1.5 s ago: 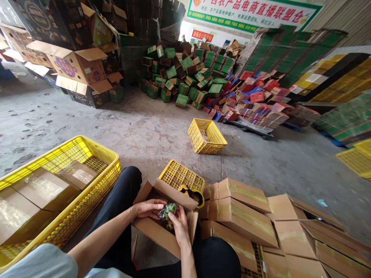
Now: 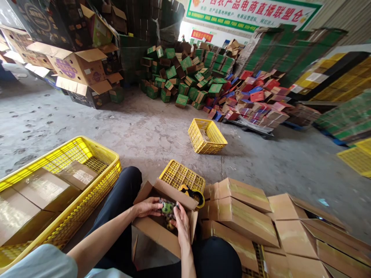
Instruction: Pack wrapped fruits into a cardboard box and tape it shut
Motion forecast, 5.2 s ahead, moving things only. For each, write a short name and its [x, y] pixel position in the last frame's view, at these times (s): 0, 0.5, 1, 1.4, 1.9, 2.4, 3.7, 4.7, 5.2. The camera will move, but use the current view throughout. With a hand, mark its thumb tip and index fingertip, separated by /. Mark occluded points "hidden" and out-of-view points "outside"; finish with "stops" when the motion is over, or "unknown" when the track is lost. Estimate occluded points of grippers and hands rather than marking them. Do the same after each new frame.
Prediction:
left hand: [163, 206]/[167, 203] [162, 203]/[165, 199] [162, 210]/[167, 200] [163, 208]/[167, 205] [164, 204]/[166, 207] [162, 214]/[167, 203] [163, 205]/[166, 203] [163, 210]/[167, 205] [163, 201]/[165, 206]
right hand: [176, 207]/[176, 201] [170, 213]/[172, 202] [176, 207]/[174, 207] [175, 206]/[170, 208] [171, 211]/[173, 201] [175, 207]/[171, 207] [175, 207]/[172, 205] [174, 207]/[170, 211] [169, 213]/[176, 199]

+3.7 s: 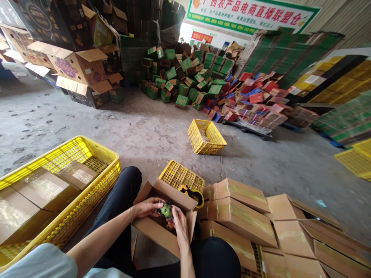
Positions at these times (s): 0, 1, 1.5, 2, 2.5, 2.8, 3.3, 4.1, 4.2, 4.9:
left hand: [163, 205]/[165, 203] [162, 210]/[167, 205] [163, 201]/[164, 206] [162, 205]/[166, 198] [161, 213]/[166, 203] [163, 206]/[165, 204] stops
right hand: [174, 207]/[171, 205] [174, 207]/[169, 211] [168, 213]/[176, 199] [170, 211]/[171, 206] [173, 208]/[169, 206] [173, 210]/[173, 201] [173, 209]/[169, 206] [175, 209]/[173, 205] [174, 210]/[174, 203] [171, 210]/[171, 206]

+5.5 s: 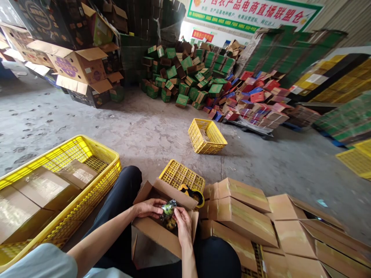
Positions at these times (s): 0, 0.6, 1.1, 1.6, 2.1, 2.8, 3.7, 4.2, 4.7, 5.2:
left hand: [162, 213]/[167, 205] [163, 207]/[164, 207] [163, 204]/[167, 201] [163, 207]/[166, 205] [162, 208]/[166, 205] [163, 209]/[167, 202] [163, 202]/[165, 202] [163, 203]/[165, 206] [163, 208]/[165, 206] [162, 211]/[165, 205]

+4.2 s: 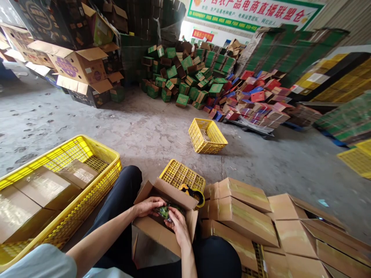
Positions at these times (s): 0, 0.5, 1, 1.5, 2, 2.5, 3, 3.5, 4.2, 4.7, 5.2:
left hand: [163, 203]/[165, 205] [164, 208]/[165, 205] [162, 211]/[166, 205] [163, 210]/[165, 205] [163, 205]/[163, 204] [163, 205]/[164, 203] [163, 205]/[161, 205] [163, 201]/[166, 199] [162, 208]/[164, 203] stops
right hand: [170, 211]/[168, 208] [171, 211]/[170, 206] [171, 209]/[170, 205] [166, 213]/[168, 205] [169, 208]/[168, 204] [173, 207]/[171, 205] [174, 207]/[170, 204] [171, 208]/[170, 203] [177, 207]/[177, 199] [174, 208]/[171, 206] [175, 207]/[172, 206]

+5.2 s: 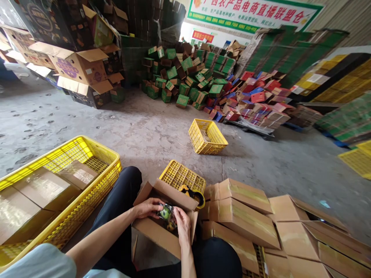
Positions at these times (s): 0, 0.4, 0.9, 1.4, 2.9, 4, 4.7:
left hand: [163, 208]/[165, 206] [163, 205]/[164, 207] [162, 200]/[166, 202] [163, 204]/[168, 204] [162, 208]/[165, 198] [164, 205]/[167, 203] [165, 200]/[166, 196]
right hand: [175, 208]/[172, 207] [172, 209]/[170, 205] [173, 210]/[171, 206] [173, 210]/[171, 206] [171, 215]/[172, 213] [175, 214]/[173, 208] [180, 211]/[176, 207]

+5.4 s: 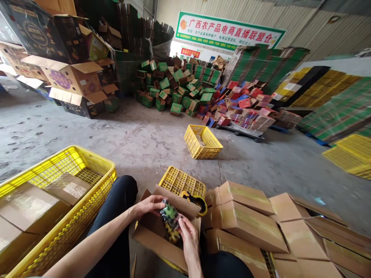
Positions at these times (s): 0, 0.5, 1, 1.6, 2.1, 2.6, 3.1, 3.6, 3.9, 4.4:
green fruit in clear plastic wrapper: [169, 212] [169, 212] [170, 211] [170, 218] [166, 215] [165, 220] [167, 217] hidden hidden hidden
left hand: [165, 205]/[168, 202] [166, 206]/[168, 209] [164, 210]/[168, 203] [165, 214]/[170, 210] [164, 216]/[169, 198] [162, 224]/[170, 206] [166, 212]/[169, 214] [158, 213]/[162, 207] [161, 208]/[162, 203] [162, 211]/[165, 204]

